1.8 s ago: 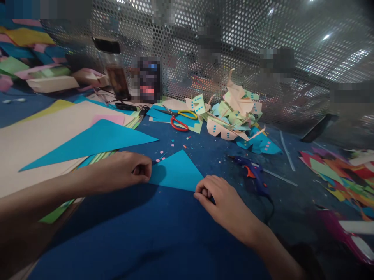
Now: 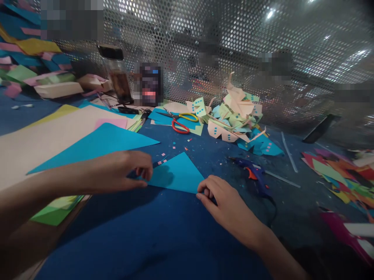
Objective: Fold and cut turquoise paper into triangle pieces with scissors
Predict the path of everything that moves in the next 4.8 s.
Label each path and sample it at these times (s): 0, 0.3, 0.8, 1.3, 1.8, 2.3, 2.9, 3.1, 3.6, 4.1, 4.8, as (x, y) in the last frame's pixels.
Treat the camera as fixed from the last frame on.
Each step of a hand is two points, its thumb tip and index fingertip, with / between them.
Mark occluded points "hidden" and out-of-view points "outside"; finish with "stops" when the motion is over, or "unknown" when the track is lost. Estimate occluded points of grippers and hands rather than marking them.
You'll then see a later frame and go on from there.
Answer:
left hand: (144, 181)/(145, 182) (157, 185)/(159, 189) (157, 180)/(157, 188) (159, 181)/(158, 188) (161, 181)/(159, 188) (165, 180)/(159, 184) (163, 179)/(161, 184) (163, 179)/(163, 185) (163, 182)/(172, 187) (161, 185)/(175, 188) (160, 188)/(182, 189)
right hand: (200, 195)/(200, 198) (200, 194)/(200, 196) (198, 193)/(199, 195) (197, 191)/(197, 195) (198, 192)/(200, 197) (198, 191)/(203, 196) (198, 189)/(204, 196) (199, 189)/(204, 196) (200, 190)/(204, 194) (200, 192)/(191, 192) (201, 194)/(184, 190)

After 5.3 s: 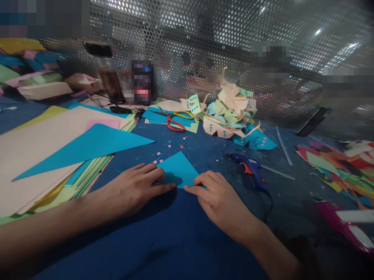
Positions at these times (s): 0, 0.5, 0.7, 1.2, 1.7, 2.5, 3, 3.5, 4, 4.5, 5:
left hand: (157, 187)/(176, 187) (160, 184)/(170, 188) (163, 183)/(165, 187) (164, 179)/(158, 183) (161, 181)/(157, 183) (159, 180)/(154, 182) (156, 180)/(152, 182) (155, 179)/(151, 182) (153, 179)/(148, 182) (151, 178)/(146, 181) (148, 177)/(142, 179)
right hand: (198, 192)/(184, 189) (196, 190)/(188, 191) (194, 188)/(191, 192) (196, 187)/(196, 191) (200, 188)/(199, 192) (202, 188)/(201, 192) (204, 188)/(203, 193) (205, 189)/(204, 193) (206, 189)/(205, 193) (208, 188)/(207, 194) (210, 189)/(210, 194)

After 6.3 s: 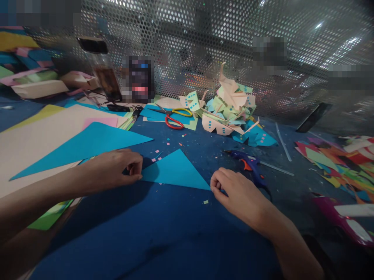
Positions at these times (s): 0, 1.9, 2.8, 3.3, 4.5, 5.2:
left hand: (140, 174)/(133, 176) (136, 170)/(126, 172) (159, 178)/(162, 180) (159, 179)/(161, 182) (158, 174)/(158, 179) (158, 176)/(164, 181)
right hand: (215, 185)/(216, 190) (202, 186)/(200, 186) (193, 186)/(195, 187) (193, 185)/(193, 189) (192, 183)/(199, 187) (193, 181)/(199, 186)

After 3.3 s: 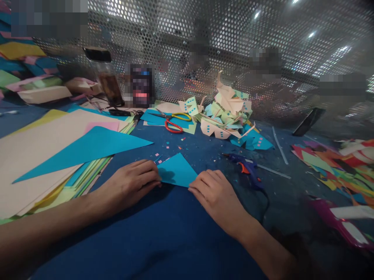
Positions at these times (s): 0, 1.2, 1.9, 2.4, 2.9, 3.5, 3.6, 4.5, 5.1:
left hand: (159, 181)/(161, 184) (158, 177)/(158, 182) (157, 178)/(163, 184) (157, 184)/(161, 187) (157, 185)/(166, 185) (157, 188)/(170, 186) (156, 187)/(172, 185) (156, 188)/(167, 188) (163, 180)/(161, 184)
right hand: (192, 188)/(192, 192) (191, 186)/(198, 190) (192, 184)/(198, 189) (193, 185)/(192, 189) (193, 189)/(184, 186) (192, 192)/(179, 186) (192, 192)/(178, 185) (189, 190)/(185, 190) (192, 186)/(191, 190)

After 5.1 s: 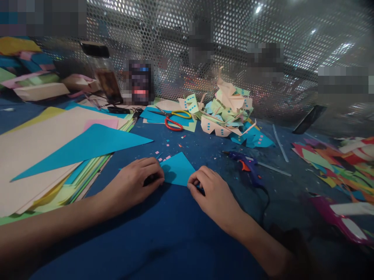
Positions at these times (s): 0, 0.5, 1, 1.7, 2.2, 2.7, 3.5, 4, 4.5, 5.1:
left hand: (164, 178)/(161, 182) (159, 175)/(160, 180) (156, 174)/(157, 179) (151, 174)/(152, 177) (145, 172)/(146, 174) (140, 173)/(140, 174) (130, 172)/(132, 173) (129, 172)/(132, 173) (138, 157)/(138, 158) (176, 176)/(177, 170)
right hand: (192, 184)/(192, 188) (197, 184)/(196, 189) (202, 185)/(201, 190) (209, 186)/(209, 191) (214, 186)/(213, 192) (221, 189)/(220, 193) (225, 190)/(224, 193) (211, 173)/(211, 179) (197, 181)/(199, 186) (195, 178)/(198, 181)

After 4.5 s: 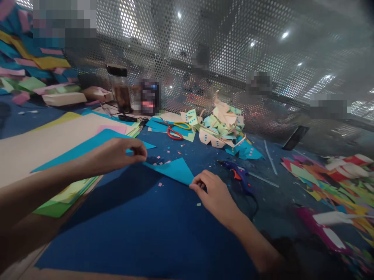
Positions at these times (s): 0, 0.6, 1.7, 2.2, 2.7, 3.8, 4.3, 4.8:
turquoise paper triangle with folded edge: (178, 171) (179, 169) (177, 158) (178, 160) (177, 162) (182, 173) (176, 181) (176, 184)
left hand: (143, 158)/(143, 159) (176, 173)/(176, 170) (177, 176)/(168, 183) (170, 165)/(169, 175) (166, 162)/(163, 170) (179, 184)/(170, 192) (178, 185)/(170, 190) (177, 189)/(171, 194)
right hand: (192, 184)/(194, 188) (191, 177)/(193, 181) (176, 182)/(181, 187) (176, 185)/(179, 186) (175, 186)/(180, 191) (190, 174)/(192, 173) (183, 193)/(177, 169) (183, 188)/(177, 170)

